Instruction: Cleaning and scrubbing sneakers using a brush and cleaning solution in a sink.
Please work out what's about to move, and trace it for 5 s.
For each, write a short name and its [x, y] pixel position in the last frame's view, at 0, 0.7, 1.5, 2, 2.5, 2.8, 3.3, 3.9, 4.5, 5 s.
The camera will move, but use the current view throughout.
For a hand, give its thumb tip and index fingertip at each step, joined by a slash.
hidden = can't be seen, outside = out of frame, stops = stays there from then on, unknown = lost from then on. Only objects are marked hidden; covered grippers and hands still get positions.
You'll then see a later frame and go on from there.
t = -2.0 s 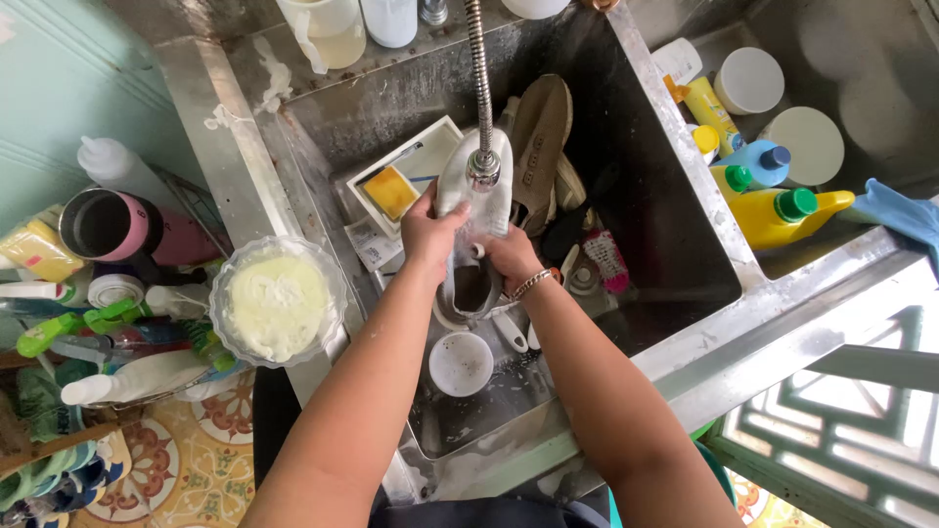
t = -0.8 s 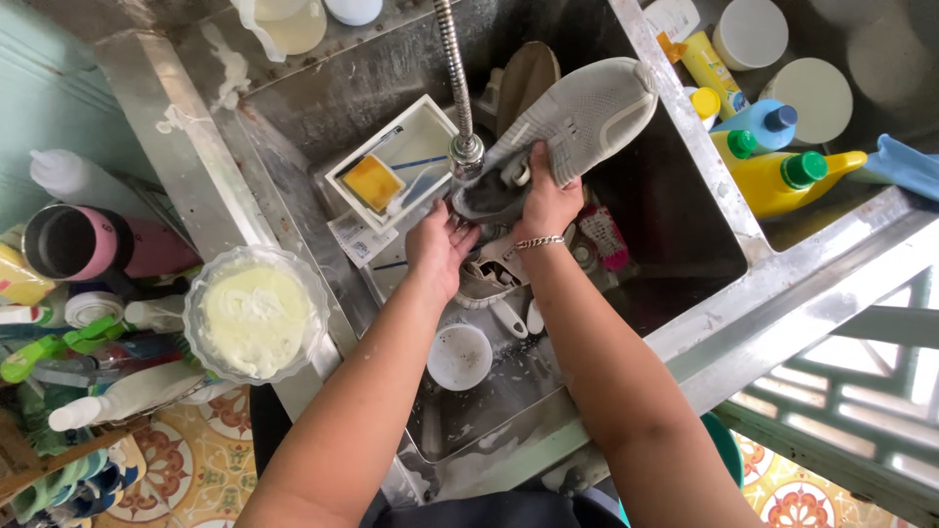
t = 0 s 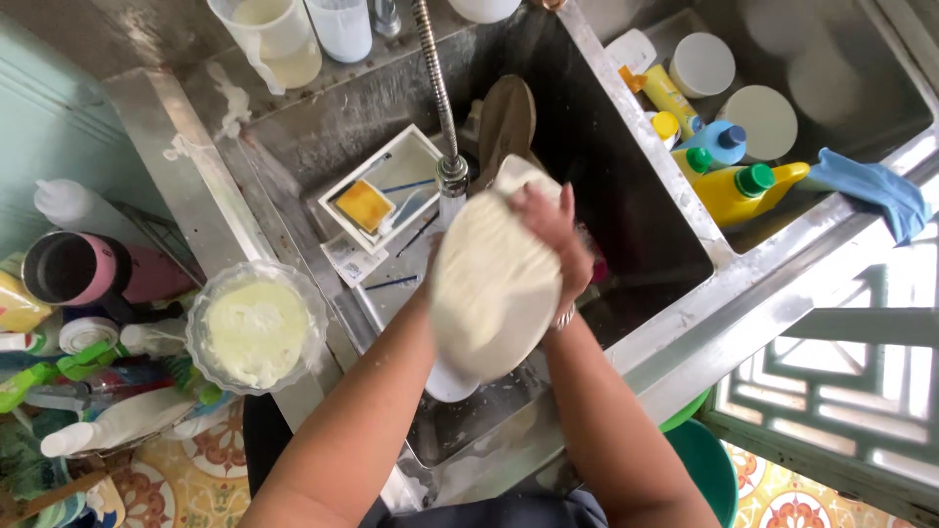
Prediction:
light grey knit sneaker: [496, 279] [643, 199] [542, 222] [509, 229] [485, 252] [508, 245] [504, 230] [491, 238] [484, 235] [482, 236]
beige-grey knit sneaker with brown tread: [535, 173] [535, 173] [535, 173] [535, 173] [535, 173] [550, 154] [570, 128] [562, 281] [561, 272] [557, 274]
left hand: [484, 224]/[480, 203] [441, 210]/[454, 205] [378, 9]/outside [371, 255]/[357, 244] [467, 297]/[452, 256] [490, 284]/[478, 245] [481, 279]/[467, 233] [457, 285]/[455, 233] [456, 281]/[460, 227] [477, 288]/[452, 217]
right hand: [524, 227]/[524, 215] [629, 203]/[633, 199] [556, 207]/[540, 211] [525, 210]/[504, 222] [551, 207]/[556, 206] [540, 192]/[556, 187] [580, 160]/[587, 127] [612, 182]/[595, 186] [617, 181]/[593, 182] [621, 214]/[574, 208]

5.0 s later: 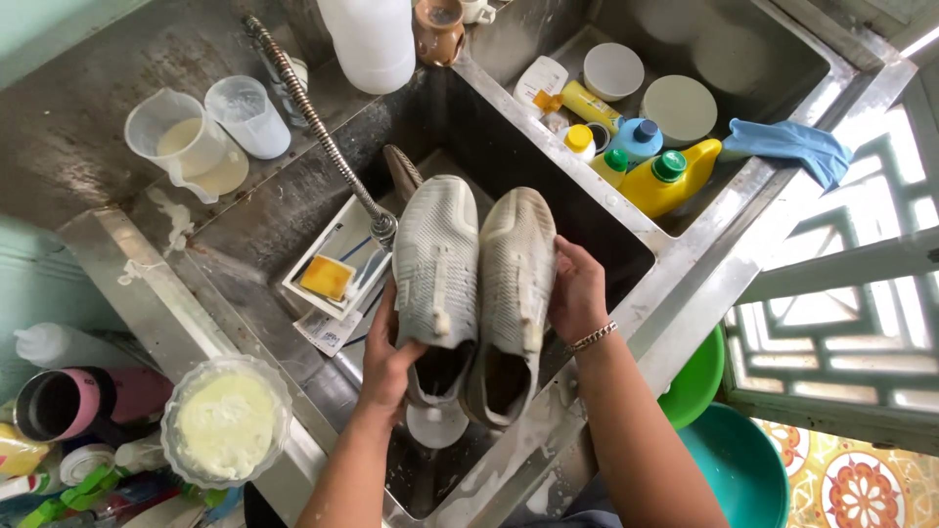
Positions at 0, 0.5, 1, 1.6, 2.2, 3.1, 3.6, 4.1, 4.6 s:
light grey knit sneaker: [436, 283] [432, 263] [432, 256] [437, 254] [464, 335] [771, 350] hidden hidden hidden
beige-grey knit sneaker with brown tread: [512, 304] [510, 276] [507, 270] [510, 271] [535, 323] [535, 323] [476, 319] [486, 267] [451, 374]
left hand: [434, 336]/[403, 273] [403, 345]/[395, 262] [396, 276]/[408, 243] [416, 287]/[388, 245] [451, 373]/[475, 348] unknown
right hand: [560, 232]/[518, 236] [556, 209]/[502, 214] [555, 208]/[514, 203] [555, 206]/[521, 211] [583, 329]/[539, 279] [790, 385]/[821, 352] [493, 262]/[520, 231] [503, 216]/[528, 199] [496, 294]/[479, 301]

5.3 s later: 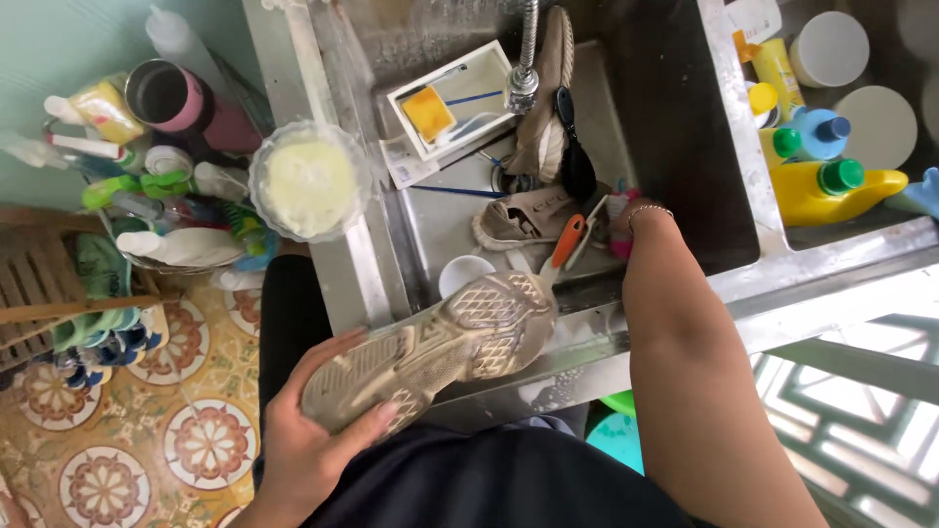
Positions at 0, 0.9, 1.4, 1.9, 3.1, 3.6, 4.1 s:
beige-grey knit sneaker with brown tread: [433, 349] [334, 376] [330, 403] [404, 402] [401, 405] [378, 423] [294, 448]
pink scrub brush: [622, 220] [600, 234] [575, 248] [523, 335] [529, 332] [554, 269] [283, 220]
left hand: [390, 411]/[365, 344] [331, 405]/[278, 345] [372, 432]/[313, 367] [438, 412]/[400, 337] [431, 416]/[393, 349] [430, 412]/[392, 346] [429, 421]/[396, 338]
right hand: [613, 224]/[625, 215] [480, 290]/[475, 262] [562, 286]/[575, 237] [495, 359]/[525, 320] [491, 355]/[509, 333] [518, 285]/[547, 262] [315, 243]/[283, 195]

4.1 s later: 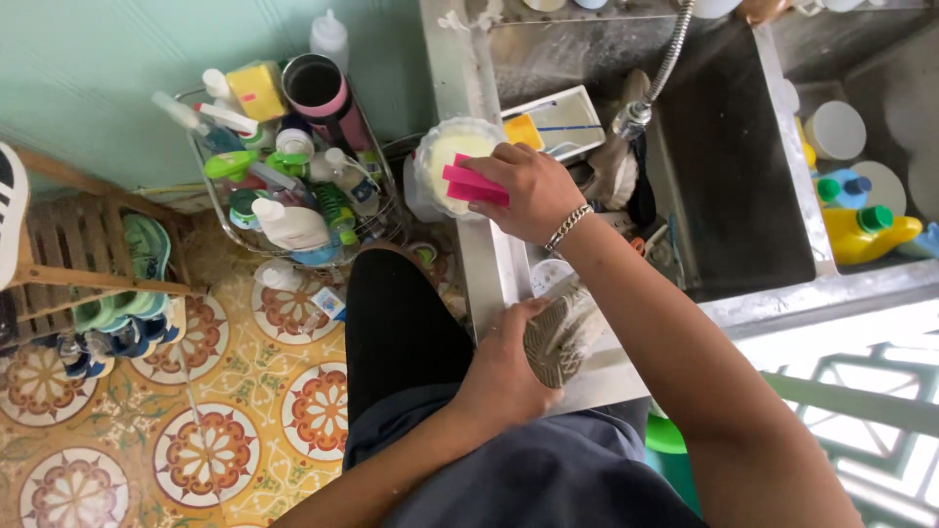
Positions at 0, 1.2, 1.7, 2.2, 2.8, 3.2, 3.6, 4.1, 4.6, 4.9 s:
beige-grey knit sneaker with brown tread: [565, 326] [584, 313] [584, 320] [590, 322] [582, 322] [578, 321] [582, 318] [590, 314] stops
pink scrub brush: [478, 180] [689, 307] [655, 325] [609, 345] [621, 334] [621, 327] [596, 352] [568, 379] [587, 364] [571, 381]
right hand: [475, 213]/[464, 166] [674, 300]/[671, 291] [623, 335]/[642, 343] [597, 352]/[614, 351] [602, 350]/[609, 335] [609, 340]/[625, 336] [584, 365]/[606, 346] [570, 391]/[582, 368] [582, 375]/[596, 357] [571, 385]/[589, 376]

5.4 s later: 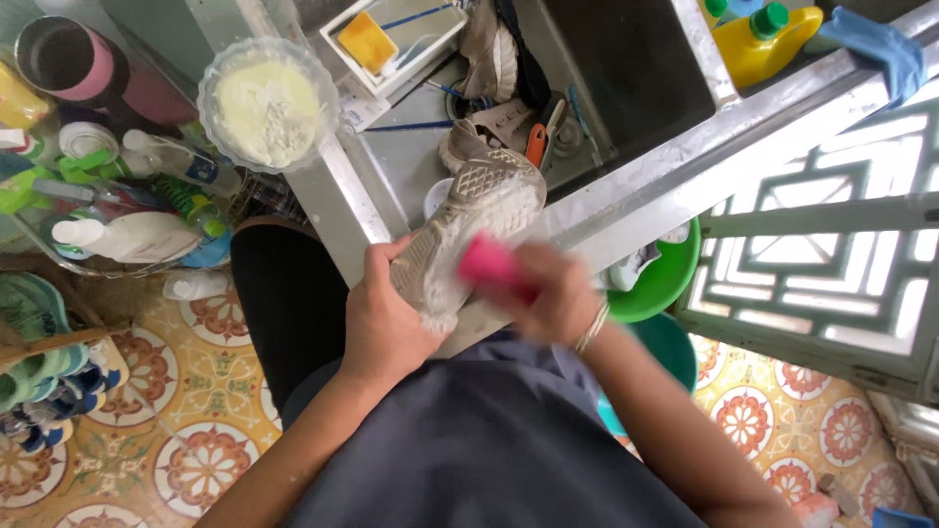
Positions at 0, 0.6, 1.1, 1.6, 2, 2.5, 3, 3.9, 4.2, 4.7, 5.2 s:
beige-grey knit sneaker with brown tread: [467, 238] [473, 235] [470, 243] [470, 244] [482, 237] [469, 245] [476, 236] [476, 237] [471, 234] [491, 219] [476, 229]
pink scrub brush: [496, 267] [477, 303] [479, 244] [497, 224] [462, 259] [507, 202] [467, 244] [478, 221] [471, 223] [444, 287] [483, 221]
left hand: [462, 310]/[405, 246] [457, 308]/[408, 246] [461, 299]/[411, 248] [464, 303]/[414, 243] [462, 301]/[414, 242] [461, 304]/[413, 248] [462, 309]/[419, 247] [457, 298]/[418, 251] stops
right hand: [489, 303]/[487, 270] [486, 312]/[481, 288] [477, 280]/[478, 253] [476, 270]/[493, 254] [462, 275]/[475, 245] [482, 237]/[505, 218] [455, 279]/[460, 250] [463, 266]/[468, 235] [471, 271]/[470, 240] [457, 300]/[457, 272] [476, 260]/[478, 235]

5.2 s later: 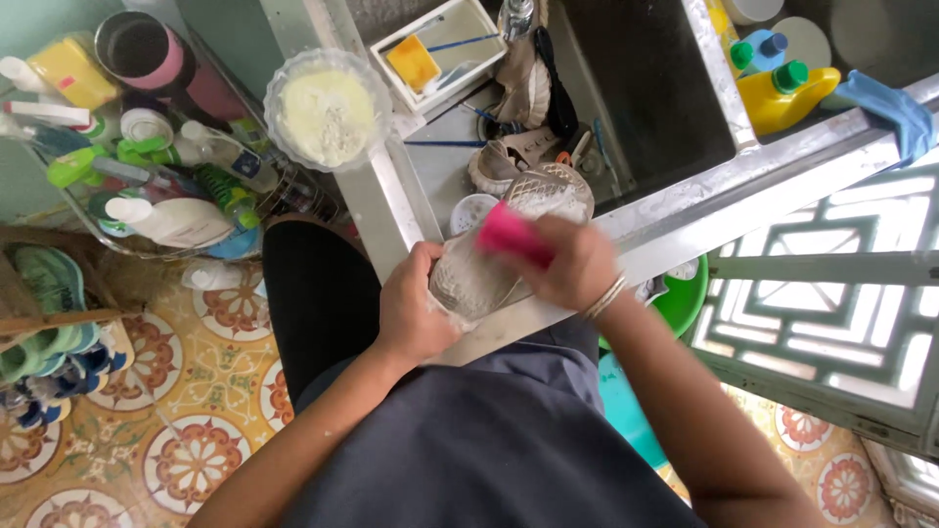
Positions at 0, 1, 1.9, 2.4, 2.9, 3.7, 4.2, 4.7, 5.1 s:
beige-grey knit sneaker with brown tread: [506, 245] [541, 245] [569, 257] [567, 260] [575, 260] [569, 265] [568, 252] [563, 260] [545, 262]
pink scrub brush: [515, 238] [634, 213] [626, 247] [619, 249] [650, 210] [611, 215] [654, 201] [645, 218] [606, 216]
left hand: [478, 307]/[444, 260] [512, 306]/[585, 176] [570, 269]/[623, 188] [583, 272]/[603, 193] [585, 298]/[603, 194] [571, 303]/[592, 194] [551, 299]/[589, 191] [570, 322]/[574, 229] [545, 309]/[571, 191]
right hand: [504, 274]/[509, 250] [589, 237]/[631, 196] [603, 259]/[643, 227] [610, 250]/[643, 231] [615, 236]/[650, 209] [590, 242]/[627, 226] [602, 231]/[643, 223] [599, 253]/[640, 236] [575, 243]/[616, 231]

